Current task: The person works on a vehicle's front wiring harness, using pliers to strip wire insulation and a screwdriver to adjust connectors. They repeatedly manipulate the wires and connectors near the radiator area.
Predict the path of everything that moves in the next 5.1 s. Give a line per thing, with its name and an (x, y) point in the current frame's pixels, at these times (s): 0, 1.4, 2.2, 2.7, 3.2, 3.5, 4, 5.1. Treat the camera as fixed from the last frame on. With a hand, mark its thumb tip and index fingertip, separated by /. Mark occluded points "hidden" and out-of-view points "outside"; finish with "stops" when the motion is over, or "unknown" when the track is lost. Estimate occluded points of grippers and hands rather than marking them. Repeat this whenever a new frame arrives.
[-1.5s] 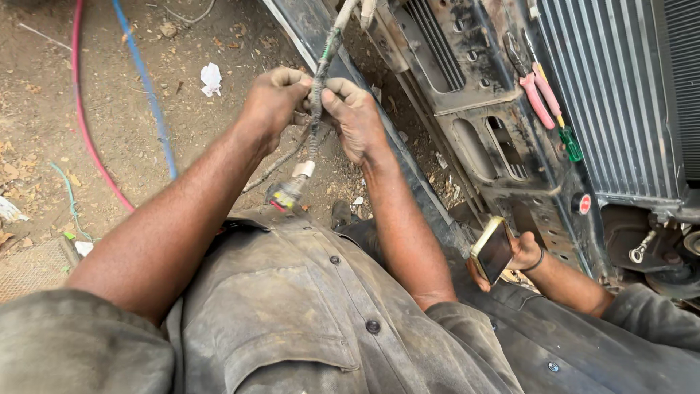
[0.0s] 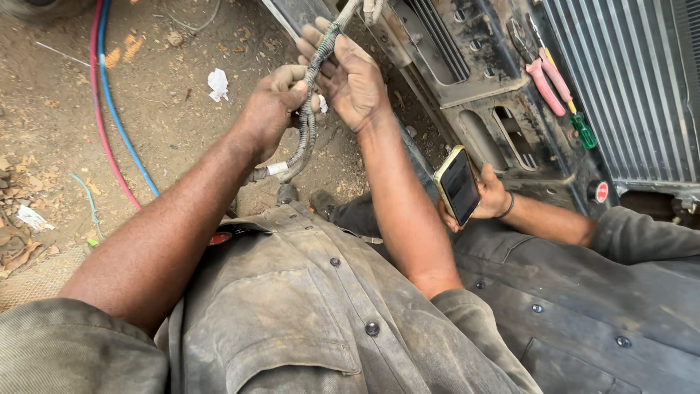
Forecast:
gray corrugated wiring harness: (315, 68) (291, 81) (296, 75) (302, 84) (309, 81) (307, 67) (302, 66) (304, 78)
left hand: (306, 83)/(317, 77) (293, 105)/(280, 94) (304, 123)/(288, 74) (306, 119)/(295, 80) (311, 99)/(304, 71) (306, 76)/(300, 71) (314, 74)/(292, 66) (300, 58)/(310, 61)
right hand: (342, 40)/(322, 28) (298, 92)/(292, 95) (303, 102)/(298, 106) (304, 96)/(294, 92) (312, 95)/(304, 90) (305, 94)/(299, 78) (293, 110)/(297, 101) (298, 112)/(303, 103)

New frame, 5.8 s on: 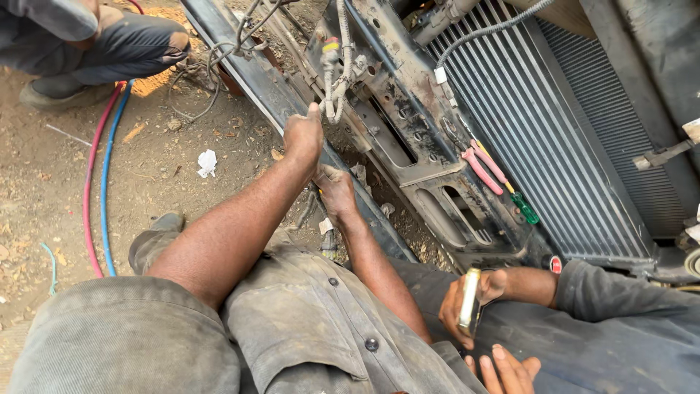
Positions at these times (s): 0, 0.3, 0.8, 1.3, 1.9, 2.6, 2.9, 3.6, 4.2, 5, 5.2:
gray corrugated wiring harness: (326, 118) (328, 129) (329, 127) (322, 138) (322, 137) (326, 140) (324, 138) (324, 136) (322, 134) (328, 147) (329, 151)
left hand: (312, 110)/(313, 125) (320, 110)/(327, 129) (334, 95)/(342, 118) (325, 155)/(310, 143) (321, 146)/(322, 132) (327, 151)/(322, 156) (326, 153)/(321, 157) (317, 161)/(304, 158) (317, 162)/(310, 156) (322, 167)/(312, 163) (320, 169)/(307, 163)
right hand: (310, 166)/(305, 168) (325, 170)/(311, 171) (326, 171)/(316, 166) (319, 169)/(318, 164) (323, 161)/(314, 154) (334, 147)/(323, 142) (331, 142)/(324, 137) (320, 146)/(323, 144) (320, 147)/(319, 144) (328, 152)/(332, 155) (325, 159)/(333, 162)

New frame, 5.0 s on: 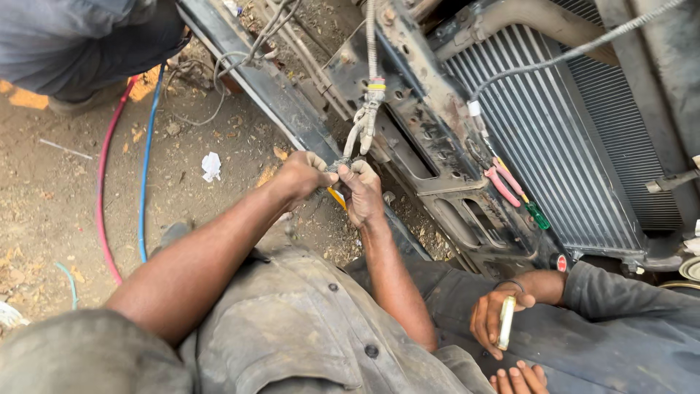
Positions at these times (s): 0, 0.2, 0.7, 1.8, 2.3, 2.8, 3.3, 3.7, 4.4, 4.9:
gray corrugated wiring harness: (343, 161) (344, 165) (345, 172) (370, 156) (365, 154) (358, 160) (358, 153) (356, 164) (340, 168) (335, 187)
left hand: (337, 180)/(327, 176) (335, 182)/(322, 176) (338, 186)/(332, 183) (354, 159)/(343, 168) (343, 163)/(343, 156) (340, 157)/(341, 161) (343, 159)/(339, 166) (342, 151)/(341, 158) (336, 157)/(330, 165) (337, 176)/(339, 188)
right hand: (344, 167)/(347, 169) (340, 173)/(348, 176) (345, 180)/(350, 179) (365, 163)/(379, 153) (357, 166)/(374, 152) (359, 168)/(366, 164) (359, 163)/(353, 161) (362, 167)/(353, 170) (348, 180)/(342, 192) (344, 194)/(340, 192)

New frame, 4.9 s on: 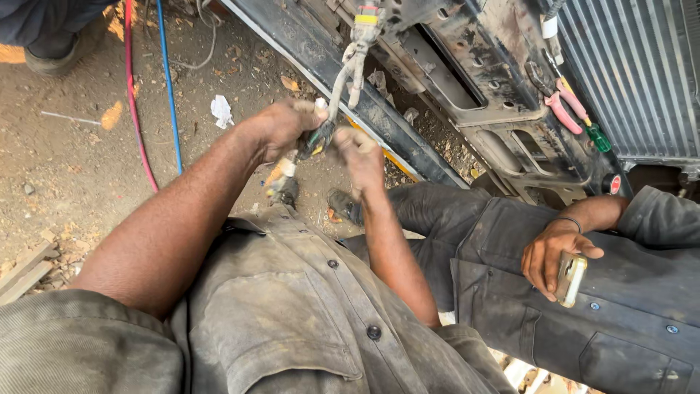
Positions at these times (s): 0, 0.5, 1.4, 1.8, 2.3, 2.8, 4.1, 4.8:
gray corrugated wiring harness: (327, 126) (331, 92) outside outside (410, 0) (410, 3) outside outside
green-handled screwdriver with yellow shaft: (582, 113) (582, 113) (582, 113) (582, 113) (582, 113) (582, 113) (544, 99) (538, 113)
left hand: (327, 112)/(332, 127) (338, 111)/(330, 83) (398, 77)/(400, 61) outside unknown
right hand: (338, 133)/(336, 130) (351, 74)/(377, 54) outside outside (424, 15)/outside (411, 8)/(394, 12) (556, 97)/(557, 87) (548, 128)/(554, 116)

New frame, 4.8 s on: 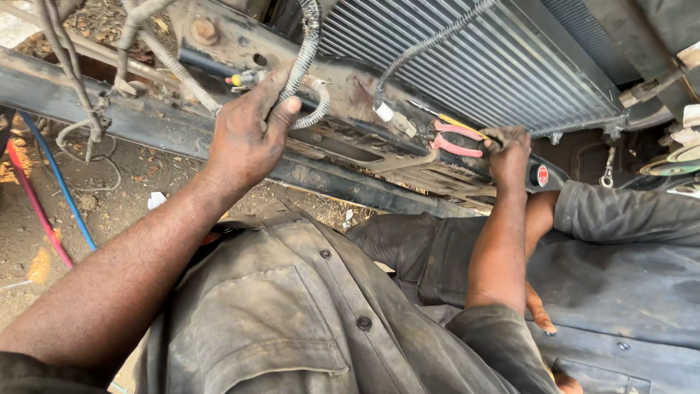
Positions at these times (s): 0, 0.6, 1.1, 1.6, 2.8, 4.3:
gray corrugated wiring harness: (305, 53) (305, 52) (307, 44) (290, 41) (303, 61) (305, 59)
green-handled screwdriver with yellow shaft: (470, 130) (520, 131) (483, 149) (424, 119) (415, 112) (410, 111)
left hand: (297, 103)/(288, 64) (295, 88)/(290, 55) (299, 88)/(292, 38) (311, 95)/(274, 25) (334, 113)/(289, 49) (332, 108)/(284, 75)
right hand: (486, 141)/(487, 130) (536, 150)/(534, 145) (461, 179)/(447, 162) (430, 131)/(427, 112) (421, 116)/(424, 106) (424, 121)/(414, 105)

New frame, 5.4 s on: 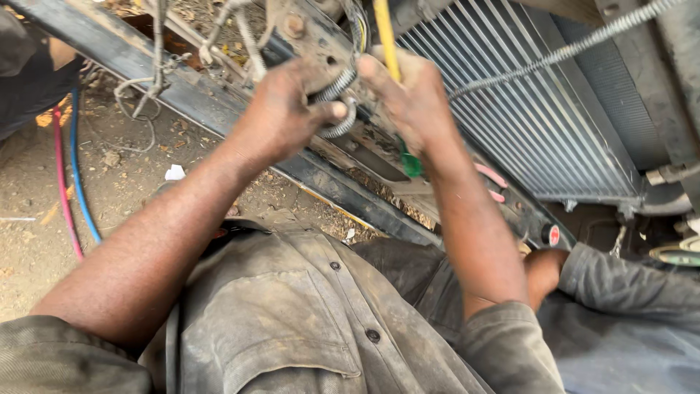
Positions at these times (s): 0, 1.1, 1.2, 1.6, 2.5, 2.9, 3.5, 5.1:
gray corrugated wiring harness: (346, 77) (356, 41) (356, 44) (359, 47) (375, 52) (373, 50) (360, 42) (350, 45)
green-handled screwdriver with yellow shaft: (388, 49) (463, 100) (461, 99) (469, 99) (467, 111) (455, 124) (461, 116) (450, 123)
left hand: (346, 111)/(345, 87) (358, 100)/(341, 40) (362, 100)/(345, 44) (365, 109)/(348, 59) (384, 105)/(332, 89) (385, 105)/(326, 91) (379, 104)/(340, 65) (375, 91)/(320, 88)
right hand: (366, 63)/(366, 71) (461, 113)/(469, 95) (459, 111)/(467, 94) (466, 108)/(474, 90) (468, 114)/(467, 102) (458, 129)/(457, 117) (469, 126)/(463, 113) (452, 137)/(459, 120)

